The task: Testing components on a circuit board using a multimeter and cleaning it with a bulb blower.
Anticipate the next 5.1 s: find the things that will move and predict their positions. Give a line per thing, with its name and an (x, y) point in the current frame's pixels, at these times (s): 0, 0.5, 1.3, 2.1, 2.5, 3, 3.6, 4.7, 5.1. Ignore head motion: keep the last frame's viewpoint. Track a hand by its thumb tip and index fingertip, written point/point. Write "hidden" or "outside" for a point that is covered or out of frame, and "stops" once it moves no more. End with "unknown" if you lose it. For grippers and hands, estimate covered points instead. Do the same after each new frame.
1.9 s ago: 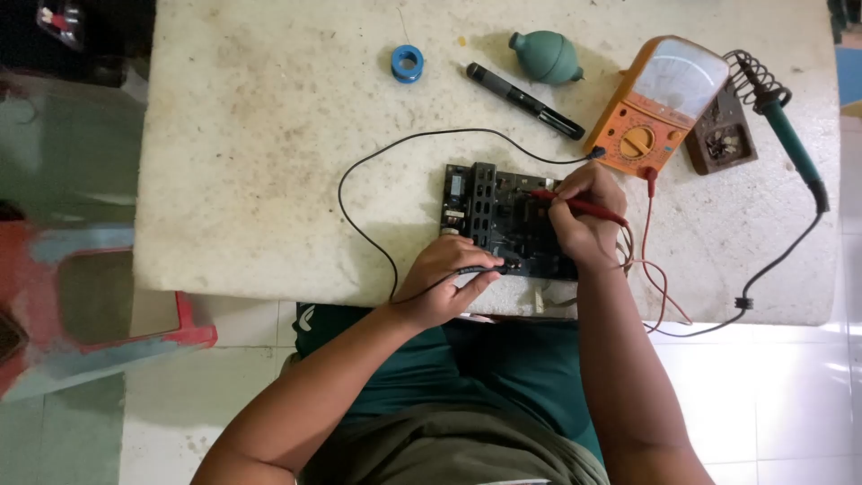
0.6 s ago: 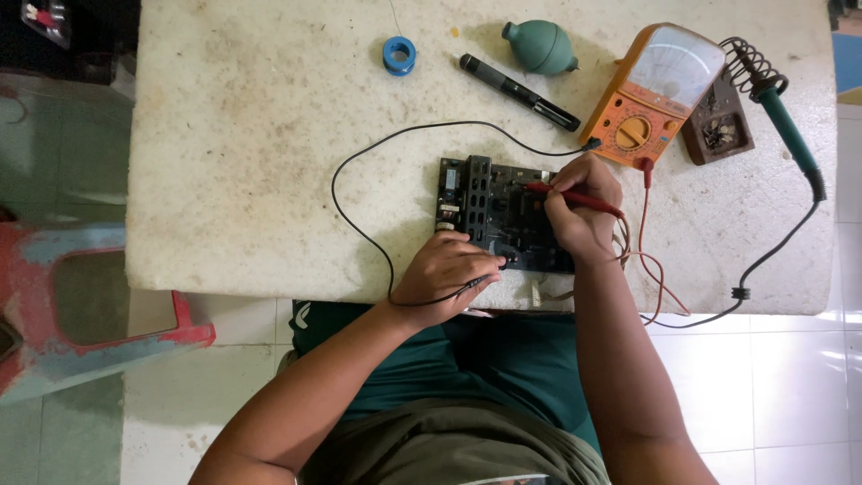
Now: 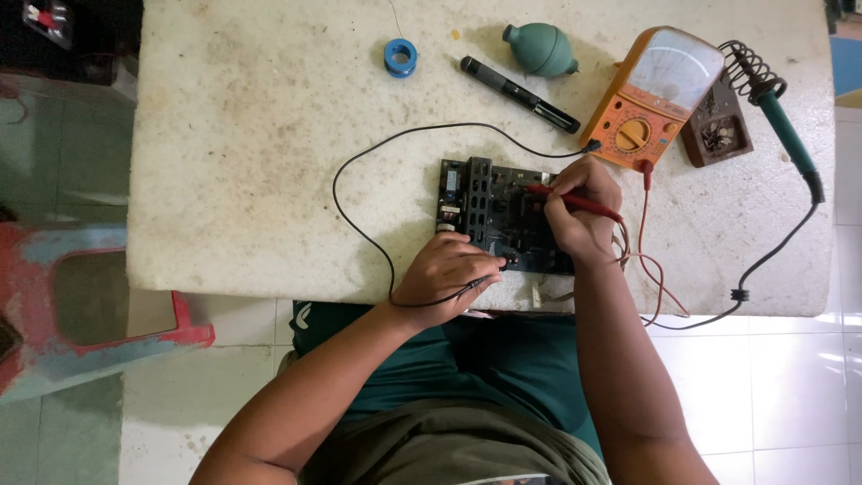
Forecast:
red multimeter probe: (574, 201) (575, 200) (574, 199) (573, 198) (573, 198) (574, 199) (573, 199) (609, 216) (619, 246)
right hand: (556, 194)/(563, 193) (555, 192)/(562, 193) (556, 191)/(563, 190) (556, 192)/(563, 192) (554, 191)/(562, 191) (556, 191)/(563, 190) (554, 190)/(563, 191) (570, 211)/(599, 207) (583, 242)/(597, 242)

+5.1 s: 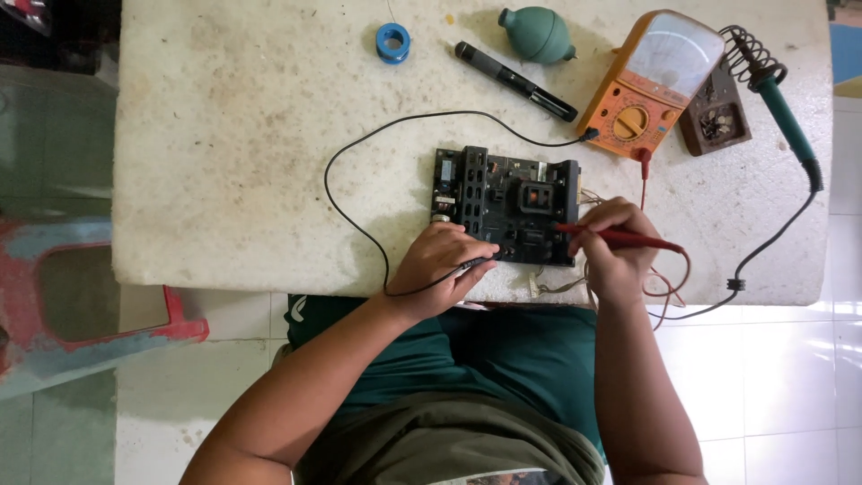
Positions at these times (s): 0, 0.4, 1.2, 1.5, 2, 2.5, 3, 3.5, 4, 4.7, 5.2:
red multimeter probe: (616, 237) (564, 179) (564, 185) (579, 187) (559, 202) (556, 202) (556, 201) (556, 201) (557, 202) (571, 297) (570, 294)
right hand: (578, 233)/(593, 233) (540, 176)/(548, 172) (536, 182)/(543, 182) (559, 181)/(571, 181) (545, 193)/(548, 198) (544, 192)/(547, 199) (543, 195)/(545, 198) (544, 194)/(545, 198) (543, 195)/(545, 199) (552, 279)/(556, 292) (551, 277)/(556, 286)

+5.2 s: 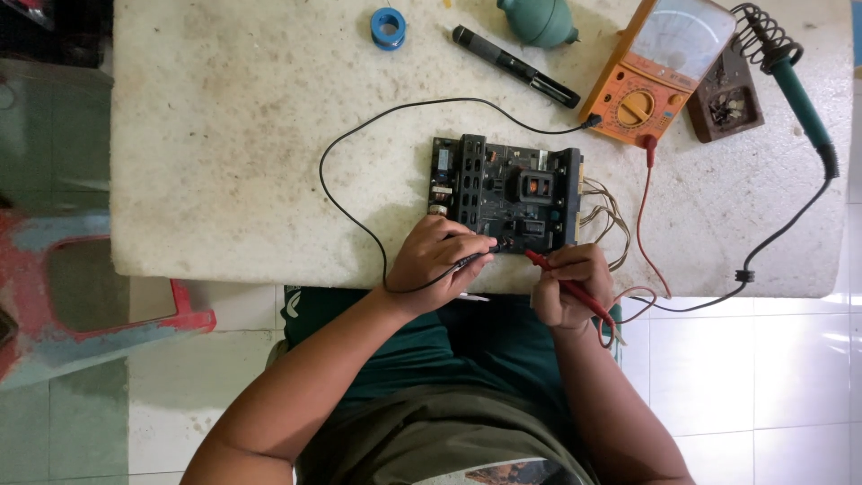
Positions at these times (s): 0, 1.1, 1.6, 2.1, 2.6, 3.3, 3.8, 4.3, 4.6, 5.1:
red multimeter probe: (568, 286) (568, 283) (568, 284) (568, 284) (568, 284) (592, 266) (572, 186) (566, 190) stops
black multimeter probe: (473, 257) (472, 257) (472, 258) (472, 256) (457, 241) (454, 239) (454, 235) (454, 235) (455, 235) (432, 217)
left hand: (489, 254)/(493, 248) (490, 255)/(493, 248) (489, 255)/(492, 250) (491, 254)/(491, 247) (474, 245)/(470, 240) (470, 241)/(465, 237) (470, 238)/(465, 235) (471, 239)/(466, 234) (472, 239)/(467, 233) (457, 220)/(449, 215)
right hand: (549, 269)/(554, 278) (549, 268)/(554, 278) (550, 267)/(553, 279) (551, 268)/(555, 279) (551, 268)/(554, 279) (577, 248)/(577, 258) (555, 174)/(567, 179) (550, 176)/(556, 183) stops

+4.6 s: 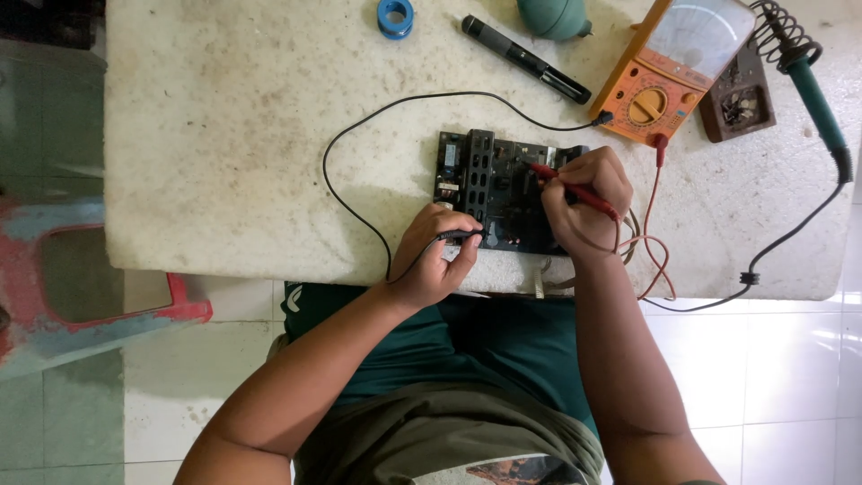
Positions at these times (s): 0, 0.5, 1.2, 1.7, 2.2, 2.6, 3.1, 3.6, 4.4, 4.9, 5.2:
red multimeter probe: (574, 189) (572, 188) (572, 191) (573, 192) (574, 190) (574, 188) (573, 190) (688, 218) (718, 258) (790, 284) (669, 235)
black multimeter probe: (462, 233) (439, 214) (395, 179) (387, 196) (396, 198) (401, 198) (402, 199) (404, 199) (402, 198) (394, 198) (442, 208)
wire bundle with white connector: (630, 232) (630, 232) (630, 232) (630, 232) (630, 232) (630, 232) (630, 232) (630, 232) (635, 241) (677, 272) (677, 272)
left hand: (479, 238)/(474, 232) (464, 218)/(455, 213) (417, 182)/(402, 175) (411, 203)/(397, 195) (413, 209)/(407, 202) (416, 208)/(412, 203) (420, 209)/(414, 204) (419, 208)/(418, 201) (420, 209)/(418, 203) (414, 206)/(408, 199) (473, 213)/(464, 204)
right hand: (562, 175)/(567, 183) (559, 175)/(566, 182) (559, 175)/(565, 180) (560, 176)/(564, 179) (560, 176)/(564, 182) (560, 176)/(564, 181) (559, 177)/(563, 182) (663, 226)/(670, 206) (668, 237)/(665, 231) outside/(814, 267) (628, 220)/(650, 220)

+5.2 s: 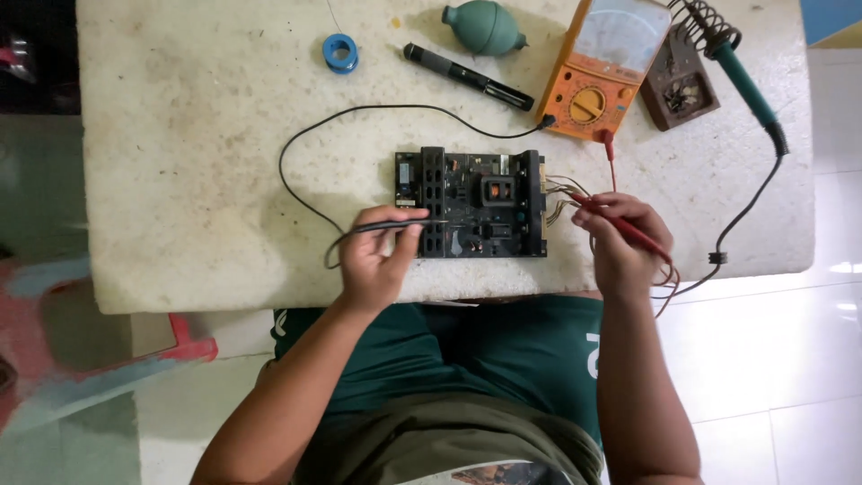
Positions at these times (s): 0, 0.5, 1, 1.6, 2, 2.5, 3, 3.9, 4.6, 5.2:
red multimeter probe: (620, 225) (606, 200) (612, 223) stops
black multimeter probe: (392, 224) (452, 195) (459, 176) (468, 181) (514, 157) (555, 142) (563, 141) (558, 139) stops
left hand: (422, 226)/(411, 218) (471, 195)/(467, 189) (483, 179)/(478, 172) (486, 186)/(483, 179) (541, 166)/(537, 157) (565, 148)/(568, 145) (566, 148)/(573, 137) (561, 152)/(570, 128) (562, 145)/(562, 139) (560, 147)/(561, 138)
right hand: (580, 215)/(600, 213) (573, 188)/(590, 189) (579, 215)/(595, 218) (578, 217)/(588, 223) stops

